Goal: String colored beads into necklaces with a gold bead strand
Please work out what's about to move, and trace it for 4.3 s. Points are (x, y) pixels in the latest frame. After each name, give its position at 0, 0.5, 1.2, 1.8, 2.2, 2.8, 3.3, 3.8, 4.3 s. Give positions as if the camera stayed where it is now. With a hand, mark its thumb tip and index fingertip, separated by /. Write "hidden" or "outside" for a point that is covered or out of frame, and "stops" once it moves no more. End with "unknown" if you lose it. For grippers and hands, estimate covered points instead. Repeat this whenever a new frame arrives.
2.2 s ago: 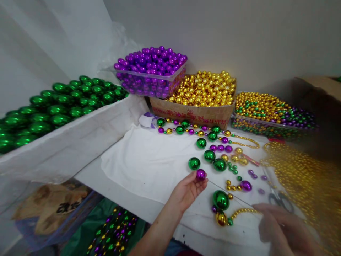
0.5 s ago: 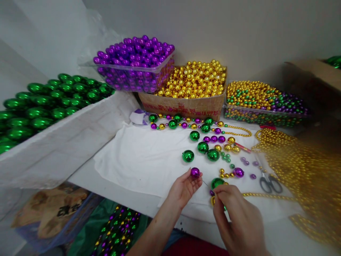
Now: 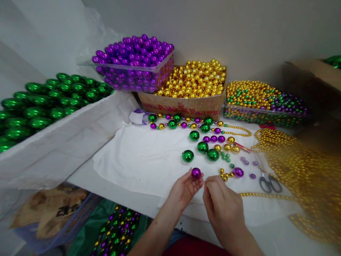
long beading needle: (200, 178) (189, 174) (182, 177) (160, 164) (156, 159) (177, 163) (173, 159) (211, 160) (230, 157)
large purple bead: (196, 174) (199, 179) (192, 179) (201, 175) (196, 202) (207, 180) (200, 187) (200, 181) (202, 177)
gold strand necklace with large beads: (250, 195) (250, 195) (250, 195) (250, 195) (233, 196) (251, 189) (247, 191) (227, 196) (226, 199)
left hand: (193, 169)/(198, 171) (194, 174)/(197, 173) (178, 166)/(183, 167) (173, 168)/(176, 167) (169, 164)/(171, 164) (189, 166)/(194, 168) (213, 193)/(214, 183) (209, 183)/(211, 182) (210, 180)/(209, 177)
right hand: (206, 188)/(203, 194) (208, 183)/(207, 191) (201, 181)/(199, 174) (196, 181)/(190, 184) (187, 183)/(185, 188) (214, 175)/(210, 179) (216, 165)/(213, 171) (238, 172)/(236, 178) (256, 170)/(256, 173)

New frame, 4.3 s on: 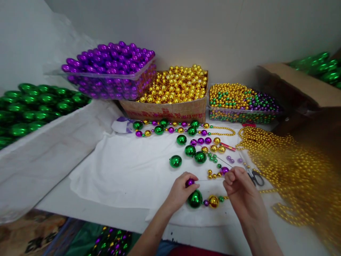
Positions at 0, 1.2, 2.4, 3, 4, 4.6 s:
long beading needle: (213, 160) (232, 164) hidden (196, 187) (187, 190) (170, 179)
large purple bead: (190, 183) (203, 190) stops
gold strand necklace with large beads: (214, 202) (222, 205) stops
small green bead: (219, 166) (219, 166) hidden (180, 178) (186, 183) (193, 186)
left hand: (198, 185)/(198, 182) (208, 164)/(211, 164) (218, 168)/(220, 168) (177, 175)/(182, 176) (182, 181)/(184, 179) (185, 184)/(186, 186)
right hand: (237, 170)/(238, 173) (239, 178)/(238, 180) unknown

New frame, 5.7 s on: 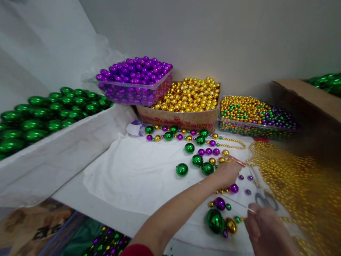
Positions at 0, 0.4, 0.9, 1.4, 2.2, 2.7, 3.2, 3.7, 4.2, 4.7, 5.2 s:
long beading needle: (234, 202) (220, 197) (211, 202) (212, 201) (186, 186) (169, 199) (156, 191) (145, 198) (216, 177) (235, 181) (215, 175)
large purple bead: (220, 204) (220, 204) (220, 204) (220, 204) hidden hidden hidden (194, 223) (191, 210) (196, 210) (202, 205)
gold strand necklace with large beads: (231, 225) (231, 225) (231, 225) (231, 225) (231, 225) (231, 225) (231, 225) (253, 215) (228, 225) (227, 223) (234, 227)
small green bead: (228, 207) (228, 207) (228, 207) (228, 207) hidden hidden hidden hidden hidden (197, 208) (221, 202)
small purple bead: (207, 180) (196, 182) (193, 188) (195, 188) (200, 197) hidden hidden hidden (195, 206) (201, 206) (226, 204)
left hand: (241, 176)/(239, 175) (195, 180)/(198, 180) (191, 187)/(195, 185) (193, 188)/(196, 184) (196, 193)/(197, 194) (194, 206)/(197, 207) (192, 210)/(194, 189) (203, 214)/(200, 220) (205, 211)/(205, 212) (210, 212)/(210, 210) (213, 174)/(212, 162)
right hand: (262, 217)/(261, 228) (250, 211)/(251, 221) (239, 218)/(237, 225) (237, 216)/(234, 217) (208, 208)/(202, 206) (199, 211)/(194, 209) (195, 202)/(193, 208) (209, 200)/(206, 206) (251, 204)/(245, 210) (254, 206)/(251, 207) (252, 202)/(251, 206)

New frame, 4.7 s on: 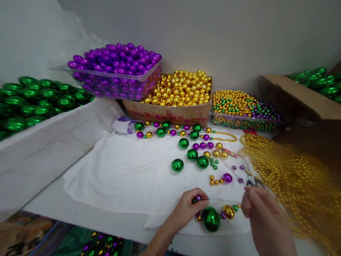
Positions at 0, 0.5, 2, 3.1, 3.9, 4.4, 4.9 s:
long beading needle: (232, 171) (213, 167) (200, 198) (192, 197) (192, 199) (193, 199) (191, 193)
large purple bead: (196, 203) (194, 209) stops
gold strand necklace with large beads: (229, 212) (239, 214) stops
small green bead: (194, 201) (191, 218) stops
small purple bead: (198, 198) (192, 224) stops
large green bead: (202, 162) (205, 161) (182, 181) (181, 184) (181, 185) (183, 185) (185, 186)
left hand: (208, 203)/(208, 201) (208, 167)/(207, 156) (176, 177)/(185, 179) (176, 179)/(184, 181) (176, 180)/(185, 182) (178, 180)/(186, 182) (179, 180)/(187, 183)
right hand: (251, 192)/(247, 194) (249, 189)/(248, 193) (228, 211)/(225, 210) (212, 220)/(204, 219) (209, 220)/(202, 217) (208, 218)/(200, 212) (196, 209)/(191, 208)

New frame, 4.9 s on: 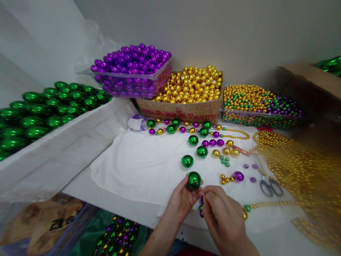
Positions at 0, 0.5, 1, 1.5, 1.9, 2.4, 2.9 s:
long beading needle: (200, 187) (201, 188) (203, 190) (202, 191) (202, 194) (201, 192) (198, 186)
right hand: (205, 202)/(200, 201) (210, 202)/(204, 199) (212, 200)/(207, 200) (211, 200)/(206, 201) (213, 206)/(208, 206) (208, 200)/(203, 202) (205, 195)/(198, 194)

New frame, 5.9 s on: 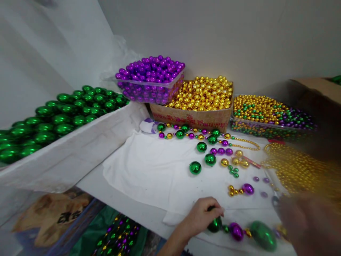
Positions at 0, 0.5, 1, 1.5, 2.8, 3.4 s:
long beading needle: (261, 183) (231, 178) (249, 185) (252, 192) (218, 192) (205, 189)
gold strand necklace with large beads: (283, 233) (267, 234) (283, 228) stops
large green bead: (214, 223) (213, 212) (219, 206) stops
small gold bead: (231, 188) (231, 188) (231, 188) (225, 178) (215, 189) (233, 207)
left hand: (225, 212)/(225, 217) (214, 191)/(219, 198) (225, 189)/(231, 190) (225, 180)/(227, 178) (215, 192)/(213, 185) (221, 195)/(221, 199)
right hand: (293, 199)/(283, 199) (253, 199)/(252, 200) (271, 209)/(267, 206) (283, 211)/(288, 219) (236, 214)/(231, 210) (225, 206)/(222, 202)

